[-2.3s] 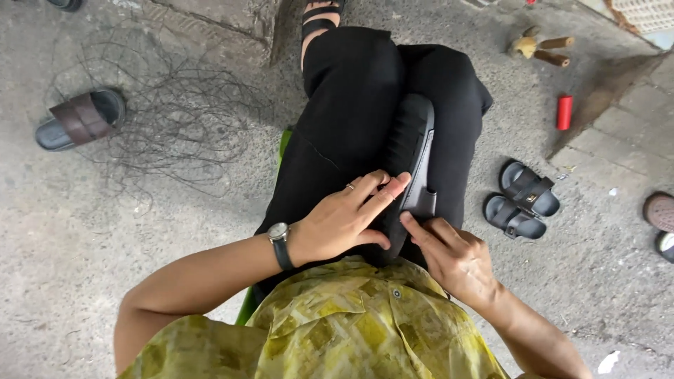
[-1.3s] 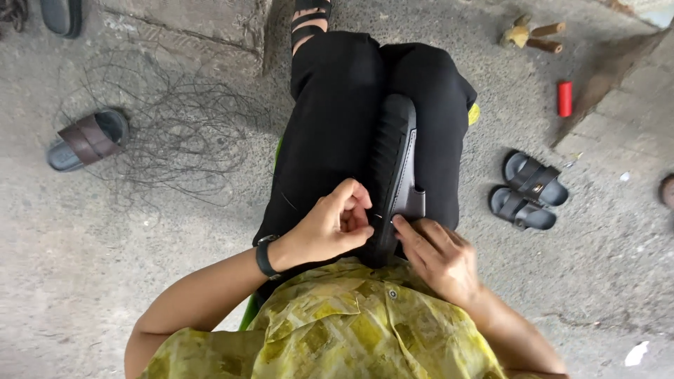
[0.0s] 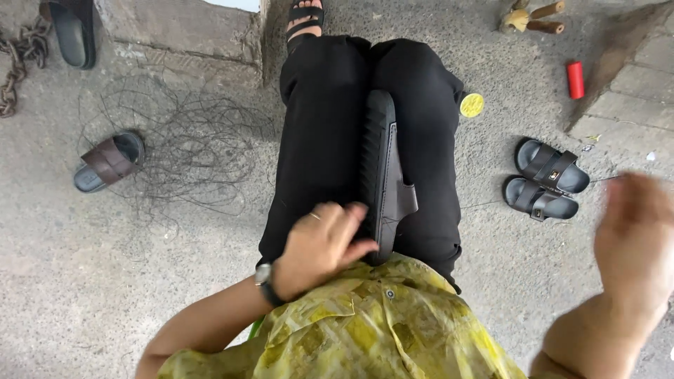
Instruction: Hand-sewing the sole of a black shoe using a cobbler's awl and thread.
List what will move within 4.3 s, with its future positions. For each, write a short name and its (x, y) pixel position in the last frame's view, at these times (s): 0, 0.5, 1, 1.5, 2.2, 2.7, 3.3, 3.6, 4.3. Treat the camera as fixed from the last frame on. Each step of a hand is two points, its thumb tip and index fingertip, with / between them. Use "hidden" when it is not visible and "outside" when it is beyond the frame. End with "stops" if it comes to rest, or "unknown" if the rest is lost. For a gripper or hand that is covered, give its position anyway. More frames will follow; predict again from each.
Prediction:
cobbler's awl: (623, 181) (442, 252) (470, 217) (408, 219) (403, 214) (400, 215) (418, 228) (448, 237) (452, 239)
black sewing thread: (484, 204) (398, 220) (442, 204) (327, 196) (312, 172) (362, 202) (310, 210) (402, 233) (404, 232)
left hand: (375, 246)/(360, 222) (363, 180)/(375, 208) (377, 211)/(374, 154) (385, 238)/(375, 167) (370, 228)/(367, 181) (365, 224)/(364, 197) (389, 238)/(379, 232) (385, 230)/(383, 233) (383, 238)/(377, 232)
right hand: (612, 197)/(601, 194) (422, 247)/(411, 234) (477, 225)/(479, 195) (415, 229)/(393, 209) (393, 224)/(392, 204) (392, 224)/(390, 207) (416, 237)/(415, 230) (450, 242)/(453, 224) (443, 249)/(447, 241)

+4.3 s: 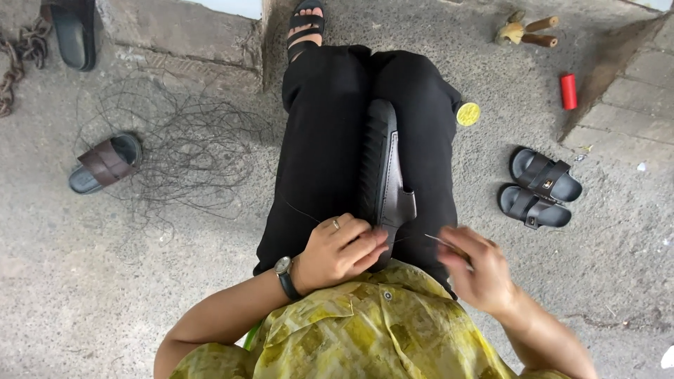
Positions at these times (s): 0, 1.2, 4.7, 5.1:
black-soled slide sandal: (383, 181) (388, 198) (357, 183) (386, 185)
cobbler's awl: (451, 246) (498, 284) hidden (436, 256)
black sewing thread: (404, 239) (422, 267) hidden hidden
left hand: (384, 244)/(378, 238) (400, 266)/(396, 238) (352, 233)/(342, 185) (380, 226)/(390, 236)
right hand: (442, 256)/(446, 248) (459, 283)/(461, 251) (652, 257)/(658, 227) (428, 255)/(417, 231)

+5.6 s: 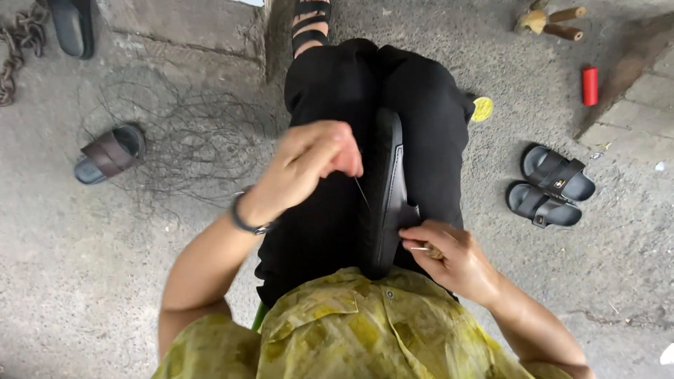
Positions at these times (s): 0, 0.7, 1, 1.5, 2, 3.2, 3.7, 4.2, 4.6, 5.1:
cobbler's awl: (432, 251) (412, 237) (411, 235) (403, 225) hidden hidden (447, 252) (413, 227) (396, 220) hidden
black sewing thread: (362, 194) (323, 187) (324, 180) hidden hidden (435, 220) (372, 198) (317, 181) hidden hidden
left hand: (349, 135)/(364, 169) (391, 255)/(385, 186) (381, 249)/(386, 186) (375, 244)/(354, 218) (375, 238)/(368, 215) (382, 253)/(353, 223) (350, 117)/(378, 155) (387, 244)/(386, 173) (382, 250)/(381, 170) (352, 248)/(356, 241)
right hand: (410, 242)/(402, 234) (423, 246)/(400, 226) (423, 245)/(398, 225) (393, 237)/(400, 218) (415, 244)/(398, 225) (522, 260)/(537, 231) (424, 238)/(413, 228) (434, 234)/(403, 218) (407, 225)/(388, 210) (397, 228)/(396, 210)

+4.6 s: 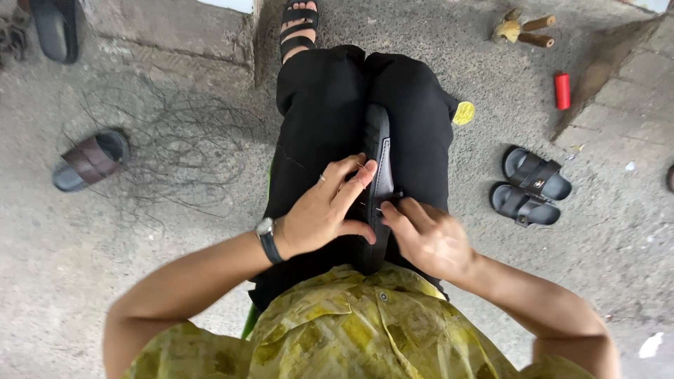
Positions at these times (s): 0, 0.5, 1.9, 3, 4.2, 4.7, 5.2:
cobbler's awl: (390, 214) hidden hidden (414, 225) hidden (434, 248) (411, 215)
black sewing thread: hidden hidden hidden (390, 219) (385, 222) (408, 214) (354, 185)
left hand: (376, 243)/(375, 163) (349, 239)/(352, 232) (389, 219)/(395, 202) (390, 222)/(377, 236) (372, 229)/(361, 238) (353, 211)/(366, 227) (338, 145)/(342, 123)
right hand: (400, 219)/(382, 204) (390, 223)/(389, 205) (446, 244)/(425, 217) (420, 230)/(416, 231) (462, 223)/(455, 221) (412, 239)/(405, 227) (424, 220)/(400, 202)

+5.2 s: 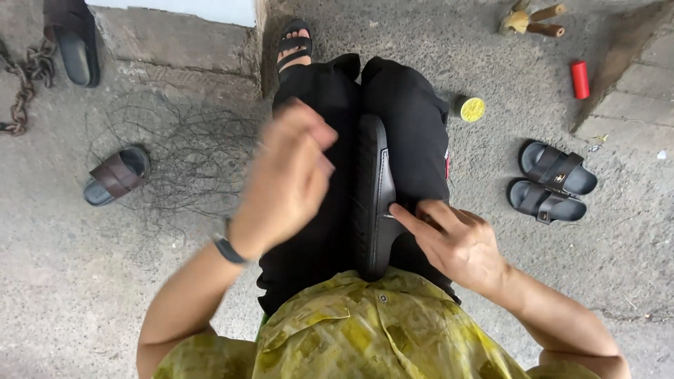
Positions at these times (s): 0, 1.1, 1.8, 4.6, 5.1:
cobbler's awl: (408, 222) (385, 215) (400, 220) hidden (458, 236)
black sewing thread: (345, 197) hidden (355, 184) hidden hidden
left hand: (327, 158)/(329, 137) (373, 236)/(367, 168) (367, 228)/(367, 202) unknown
right hand: (422, 226)/(396, 209) (386, 216)/(377, 204) (395, 227)/(392, 211) (457, 256)/(449, 235) (445, 234)/(440, 228)

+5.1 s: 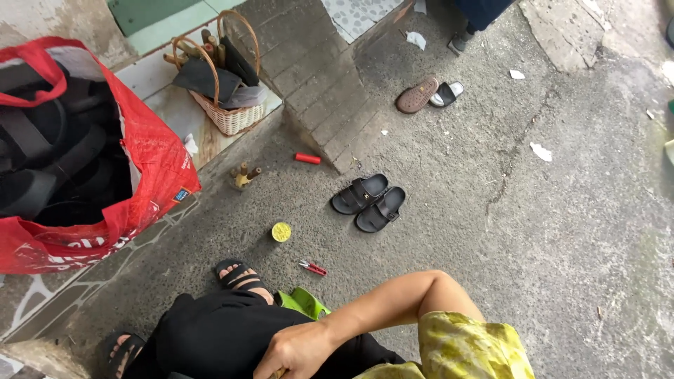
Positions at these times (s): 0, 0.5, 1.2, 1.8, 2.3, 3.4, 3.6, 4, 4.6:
cobbler's awl: (279, 373) (294, 334) hidden hidden outside outside outside outside hidden
black sewing thread: hidden hidden (318, 367) (319, 350) outside outside outside outside outside
right hand: outside (273, 354)/(261, 348) (302, 237)/(294, 224) (290, 238)/(290, 231) outside (274, 373)/outside outside outside (275, 352)/(246, 375)

